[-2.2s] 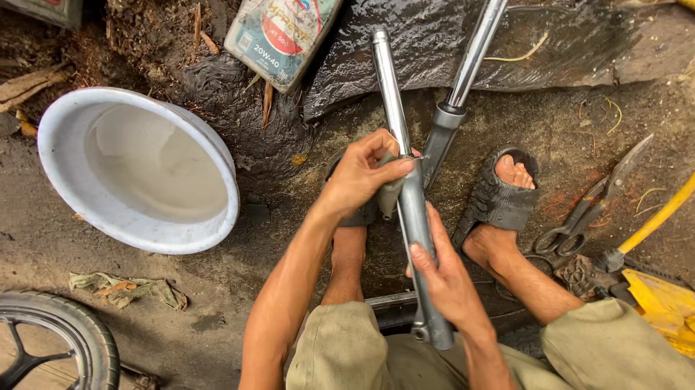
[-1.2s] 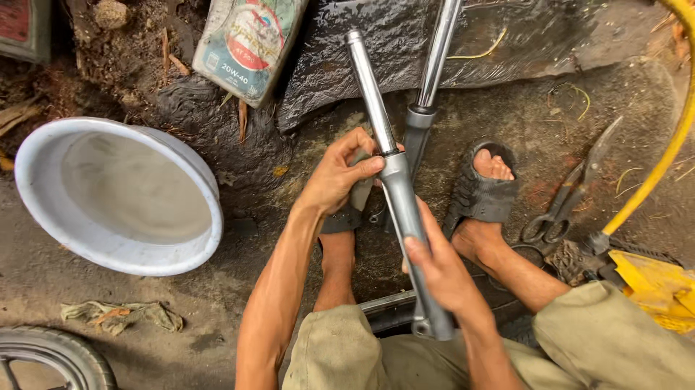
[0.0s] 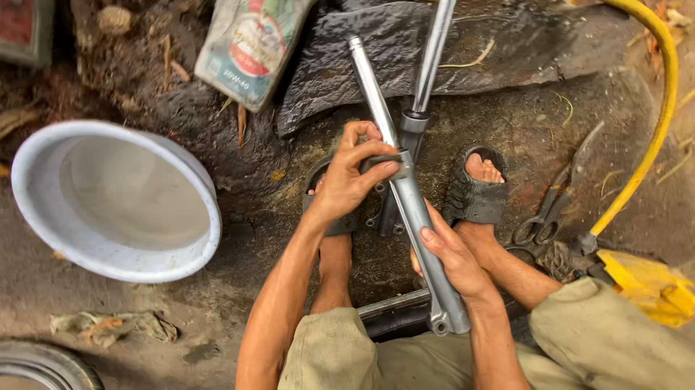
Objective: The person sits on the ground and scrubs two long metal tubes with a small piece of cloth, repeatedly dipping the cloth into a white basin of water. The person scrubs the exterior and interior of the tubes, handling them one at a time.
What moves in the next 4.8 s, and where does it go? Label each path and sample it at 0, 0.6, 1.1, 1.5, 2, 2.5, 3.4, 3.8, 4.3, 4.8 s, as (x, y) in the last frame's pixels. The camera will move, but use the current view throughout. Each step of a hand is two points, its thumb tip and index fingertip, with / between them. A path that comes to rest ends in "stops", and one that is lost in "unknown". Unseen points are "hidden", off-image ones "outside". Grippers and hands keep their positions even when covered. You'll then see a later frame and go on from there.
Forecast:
small grey-green scrubbing cloth: (382, 163) (381, 155) (376, 156) (384, 152) (375, 158) (389, 148) (381, 151) (374, 154) (377, 160) (391, 152)
left hand: (396, 165)/(396, 156) (397, 163)/(387, 153) (398, 169)/(392, 151) (405, 161)/(382, 151) (398, 168)/(387, 151) (418, 156)/(395, 148) (408, 161)/(391, 149) (398, 162)/(386, 149) (396, 168)/(392, 146) (413, 154)/(398, 142)
right hand: (421, 232)/(413, 196) (407, 234)/(411, 195) (413, 234)/(410, 199) (399, 233)/(412, 195) (415, 233)/(415, 196) (413, 229)/(419, 190) (400, 232)/(415, 193) (403, 232)/(414, 192) (418, 228)/(415, 193) (392, 233)/(408, 196)

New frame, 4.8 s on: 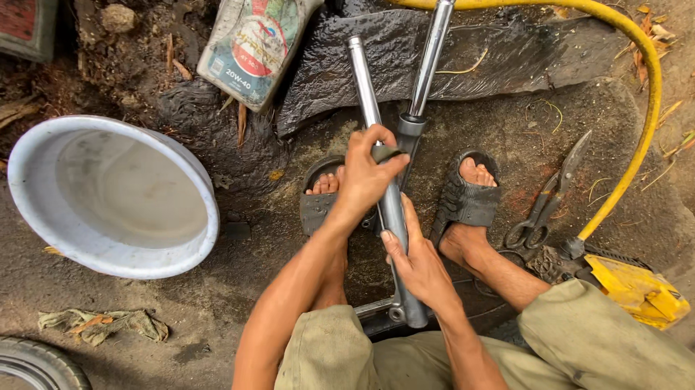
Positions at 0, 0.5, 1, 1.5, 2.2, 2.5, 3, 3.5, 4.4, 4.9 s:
grey and chrome metal fork tube: (388, 184) (401, 179) (386, 183) (393, 180) (364, 179) (360, 182) (363, 180) (356, 184) stops
small grey-green scrubbing cloth: (387, 154) (352, 155) (311, 162) (330, 171) (345, 177) (342, 232) (355, 192) (352, 258) (355, 246) (355, 265)
left hand: (407, 156)/(394, 145) (357, 163)/(362, 147) (315, 162)/(316, 153) (335, 174)/(330, 157) (353, 173)/(340, 161) (354, 230)/(346, 219) (365, 189)/(353, 176) (372, 262)/(357, 255) (370, 233)/(353, 227) (370, 265)/(356, 256)
right hand: (387, 234)/(402, 197) (423, 227)/(408, 198) (402, 231)/(381, 211) (429, 210)/(413, 254) (373, 233)/(358, 212) (381, 230)/(364, 209) (381, 229)/(365, 207) (379, 232)/(368, 208) (374, 233)/(362, 211) (378, 227)/(366, 207)

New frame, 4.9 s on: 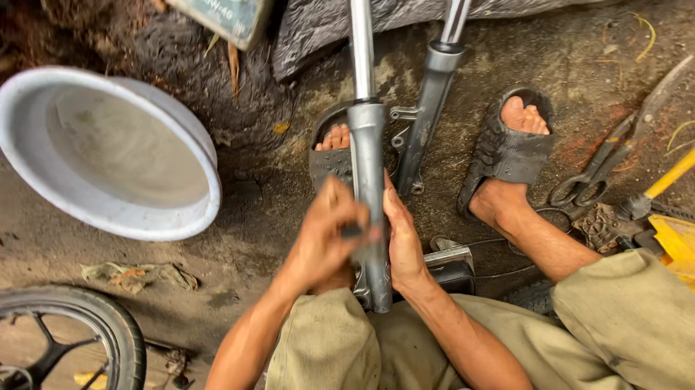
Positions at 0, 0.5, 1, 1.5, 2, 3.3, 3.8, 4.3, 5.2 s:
grey and chrome metal fork tube: (367, 134) (365, 136) (372, 136) (368, 138) (373, 137) (384, 41) (385, 59) hidden hidden
small grey-green scrubbing cloth: (363, 236) (366, 253) (367, 179) (377, 226) (213, 169) (349, 207) (366, 261) hidden (146, 169)
left hand: (380, 235)/(364, 226) (379, 245)/(363, 235) (373, 161)/(359, 156) (389, 238)/(373, 235) (235, 149)/(219, 155) (352, 195)/(365, 182) (355, 288)/(388, 285) unknown
right hand: (391, 190)/(380, 166) (399, 195)/(381, 174) (396, 194)/(360, 215) (396, 190)/(366, 192) (373, 218)/(376, 174) (407, 114)/(385, 88) (366, 166)/(385, 96) unknown

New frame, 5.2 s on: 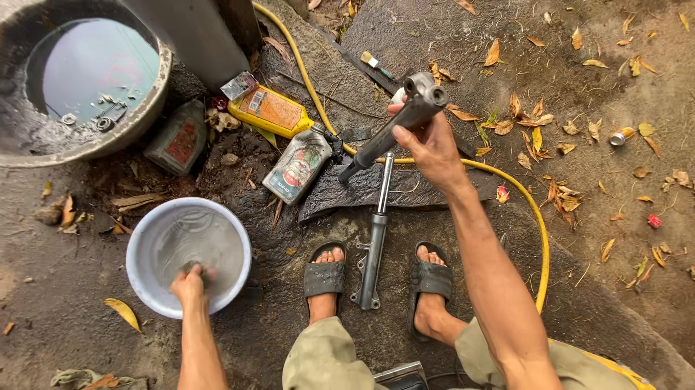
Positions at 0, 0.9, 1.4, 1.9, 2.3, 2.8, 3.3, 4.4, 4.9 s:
grey and chrome metal fork tube: (386, 138) (400, 201) (430, 249) (412, 274) (404, 274) (363, 275) (368, 262) (385, 281) (379, 277)
small grey-green scrubbing cloth: (195, 270) (369, 183) (404, 270) (383, 276) (372, 254) (383, 276) (418, 267) (425, 275) (427, 287)
left hand: (195, 260)/(193, 262) (376, 175)/(371, 169) (423, 265)/(416, 257) (396, 276)/(393, 262) (383, 257)/(381, 250) (387, 277)/(388, 270) (436, 264)/(428, 256) (429, 272)/(437, 269) (441, 280)/(439, 276)
right hand: (393, 132)/(403, 101) (381, 180)/(429, 163) (405, 238)/(433, 228) (390, 284)/(415, 255) (394, 280)/(409, 254) (426, 300)/(420, 250) (456, 269)/(448, 240) (477, 285)/(469, 263) (474, 287)/(470, 262)

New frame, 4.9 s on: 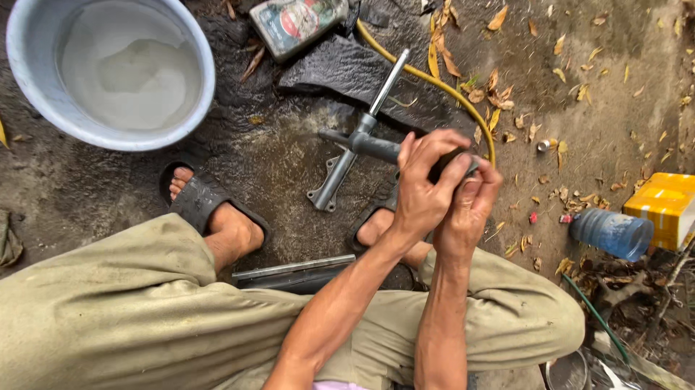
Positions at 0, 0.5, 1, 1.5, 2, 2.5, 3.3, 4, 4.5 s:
grey and chrome metal fork tube: (384, 149) (382, 137) (379, 133) (375, 130) (373, 138) (380, 139) (372, 148) (376, 151) (365, 151)
small grey-green scrubbing cloth: (447, 165) (435, 161) (438, 148) (435, 146) (416, 163) (474, 167) (478, 174) (480, 180) (450, 168)
left hand: (469, 159)/(465, 157) (458, 158)/(456, 150) (465, 143)/(461, 136) (461, 145)/(457, 137) (438, 155)/(432, 141) (500, 150)/(480, 144) (463, 154)/(462, 156) (468, 150)/(462, 149) (450, 153)/(440, 153)
right hand: (480, 183)/(477, 163) (477, 175)/(475, 156) (486, 176)/(482, 152) (497, 166)/(482, 147) (506, 146)/(471, 148) (508, 155)/(478, 160) (500, 169)/(467, 173) (497, 166)/(481, 169) (480, 170)/(477, 167)

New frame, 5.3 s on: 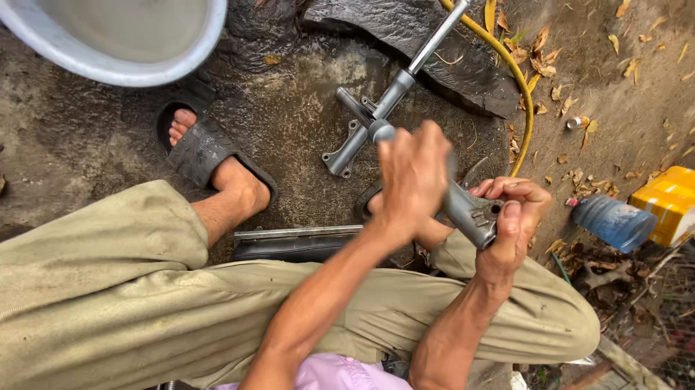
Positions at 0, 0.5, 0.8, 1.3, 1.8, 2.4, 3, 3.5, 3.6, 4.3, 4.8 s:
grey and chrome metal fork tube: (407, 157) (412, 165) (406, 169) (391, 155) (408, 157) (415, 148) (590, 159) (421, 209) (376, 212) (330, 207) (331, 208)
small grey-green scrubbing cloth: (450, 165) (427, 151) (421, 159) (460, 192) (371, 137) (347, 97) (344, 101) (356, 120) (318, 130) (324, 152) (326, 170)
left hand: (443, 148)/(439, 145) (420, 126)/(414, 130) (417, 135)/(409, 136) (454, 150)/(449, 153) (361, 115)/(360, 121) (328, 94)/(319, 87) (325, 80)/(326, 60) (347, 118)/(326, 92) (308, 124)/(301, 113) (329, 151)/(323, 146) (336, 165)/(327, 163)
right hand: (516, 204)/(508, 190) (511, 207)/(508, 197) (503, 218)/(497, 201) (498, 231)/(505, 214) (562, 213)/(538, 197) (439, 142)/(455, 139) (612, 192)/(580, 126) (447, 216)/(402, 205) (398, 209)/(355, 203) (349, 198)/(312, 204) (346, 204)/(317, 235)

